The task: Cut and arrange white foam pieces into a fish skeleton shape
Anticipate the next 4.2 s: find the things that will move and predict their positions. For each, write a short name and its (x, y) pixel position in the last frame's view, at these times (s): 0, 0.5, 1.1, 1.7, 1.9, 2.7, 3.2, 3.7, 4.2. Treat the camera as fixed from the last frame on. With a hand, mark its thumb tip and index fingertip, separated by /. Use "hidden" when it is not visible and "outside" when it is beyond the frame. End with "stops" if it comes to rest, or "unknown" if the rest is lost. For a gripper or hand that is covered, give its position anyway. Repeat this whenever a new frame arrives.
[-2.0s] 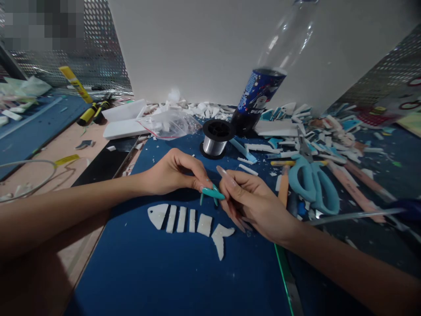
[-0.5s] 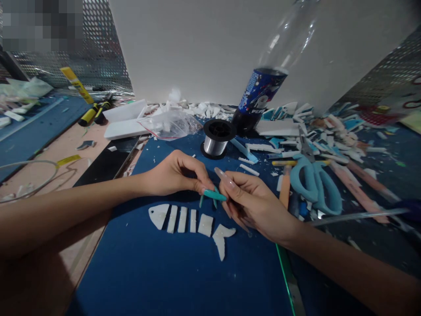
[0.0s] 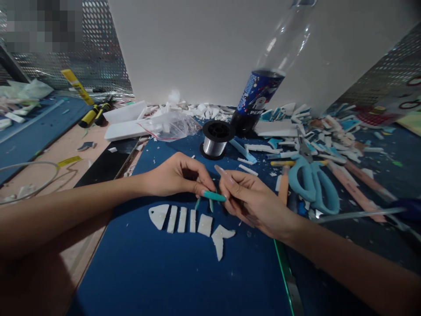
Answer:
thin clear fishing line: (218, 188) (219, 177) (222, 167) (219, 174) (218, 174) (217, 175) (217, 175) (217, 177) (223, 168)
left hand: (214, 195)/(213, 192) (211, 179)/(207, 162) (209, 167)/(207, 153) (209, 179)/(202, 162) (208, 179)/(202, 163) (210, 179)/(203, 164) (209, 179)/(203, 164) (209, 180)/(204, 166) (209, 172)/(203, 159)
right hand: (218, 173)/(228, 199) (230, 163)/(233, 190) (231, 164)/(232, 189) (226, 169)/(230, 192) (224, 171)/(228, 194) (223, 172)/(226, 196) (222, 172)/(226, 198) (223, 172)/(227, 197) (233, 160)/(231, 182)

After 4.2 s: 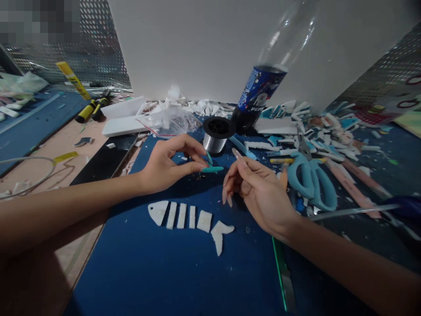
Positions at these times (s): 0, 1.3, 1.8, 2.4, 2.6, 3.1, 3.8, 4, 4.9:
thin clear fishing line: (223, 164) (219, 173) (217, 174) (218, 171) (217, 173) (216, 172) (215, 161) (212, 155) (218, 175)
left hand: (209, 168)/(203, 155) (214, 177)/(214, 178) (213, 181)/(216, 181) (211, 173)/(210, 177) (212, 178)/(211, 181) (208, 170)/(210, 176) (200, 155)/(201, 159) (198, 145)/(194, 149) (213, 179)/(209, 185)
right hand: (234, 156)/(231, 178) (221, 164)/(221, 185) (216, 167)/(220, 189) (222, 161)/(220, 184) (226, 160)/(221, 185) (220, 169)/(227, 188) (225, 162)/(230, 182) (226, 161)/(230, 181) (222, 163)/(228, 182)

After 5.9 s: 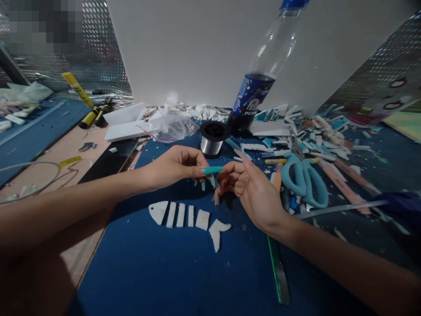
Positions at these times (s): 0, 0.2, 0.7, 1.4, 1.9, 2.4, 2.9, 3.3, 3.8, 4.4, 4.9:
thin clear fishing line: (216, 169) (217, 169) (218, 162) (218, 178) (223, 162) (219, 154) (215, 163) (214, 166) stops
left hand: (216, 172)/(207, 175) (213, 175)/(208, 177) (209, 163)/(203, 165) (212, 180)/(214, 184) (202, 161)/(204, 164) (197, 147)/(190, 164) (203, 157)/(194, 175) (205, 161)/(199, 179) (206, 160)/(198, 180) (205, 160)/(198, 179) (208, 164)/(200, 174)
right hand: (237, 153)/(221, 178) (220, 162)/(224, 181) (227, 158)/(227, 177) (219, 168)/(227, 195) (236, 156)/(228, 178) (242, 158)/(229, 177) (223, 166)/(215, 189) (220, 168)/(213, 191) (219, 169)/(213, 191) (219, 168)/(213, 191) (217, 168)/(214, 187)

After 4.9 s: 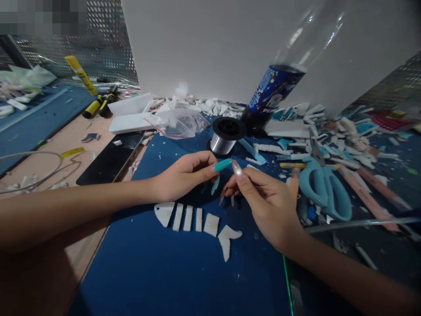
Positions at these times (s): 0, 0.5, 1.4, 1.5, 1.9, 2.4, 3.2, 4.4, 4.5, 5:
thin clear fishing line: (228, 169) (225, 171) (234, 177) (233, 174) (220, 153) (220, 168) (229, 181) (218, 162) (218, 161) (226, 154)
left hand: (222, 165)/(212, 176) (221, 168)/(209, 179) (236, 179)/(205, 188) (238, 177)/(205, 187) (204, 115)/(188, 151) (220, 153)/(199, 170) (229, 177)/(206, 187) (202, 141)/(195, 156) (200, 137)/(194, 154) (204, 137)/(199, 155)
right hand: (233, 171)/(227, 192) (229, 173)/(225, 197) (240, 173)/(219, 197) (234, 176)/(224, 201) (238, 167)/(240, 195) (272, 157)/(222, 187) (268, 162)/(216, 193) (230, 172)/(223, 178) (229, 171)/(225, 181) (243, 160)/(242, 179)

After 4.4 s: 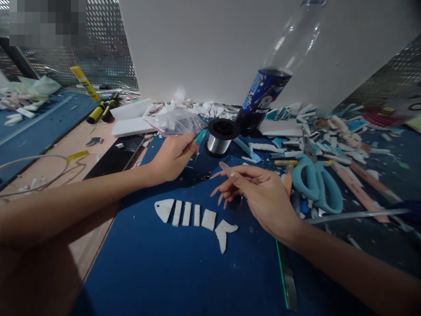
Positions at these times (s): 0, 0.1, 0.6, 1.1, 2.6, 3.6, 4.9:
thin clear fishing line: (213, 160) (213, 159) (220, 152) (220, 163) (220, 164) (221, 171) (222, 182)
left hand: (198, 141)/(192, 155) (196, 138)/(192, 154) (200, 138)/(196, 154) (206, 159)/(198, 170) (194, 160)/(189, 165) (195, 176)/(193, 178) (214, 188)/(209, 191)
right hand: (224, 169)/(218, 175) (224, 168)/(220, 178) (235, 157)/(235, 175) (231, 160)/(225, 168) (235, 158)/(234, 174) (233, 159)/(231, 172) (211, 181)/(222, 167)

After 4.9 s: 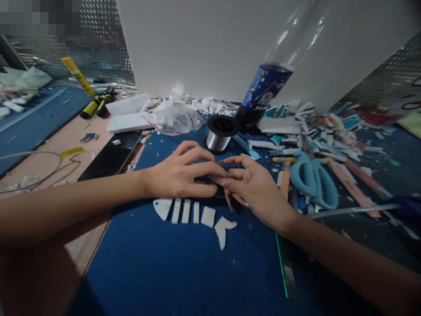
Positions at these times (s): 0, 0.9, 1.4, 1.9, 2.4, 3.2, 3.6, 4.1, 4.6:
thin clear fishing line: (222, 179) (216, 181) (223, 171) (222, 174) (222, 175) (221, 175) (216, 167) (209, 158) (214, 163)
left hand: (214, 185)/(209, 189) (214, 183)/(210, 184) (217, 171)/(209, 169) (217, 174)/(208, 173) (217, 177)/(209, 173) (219, 176)/(215, 177) (213, 162)/(202, 173) (197, 141)/(193, 158) (207, 151)/(200, 164)
right hand: (212, 179)/(222, 164) (210, 182)/(223, 182) (230, 163)/(235, 182) (228, 169)/(233, 184) (226, 171)/(233, 184) (222, 172)/(229, 187) (219, 168)/(228, 187) (243, 152)/(220, 168) (241, 156)/(218, 174)

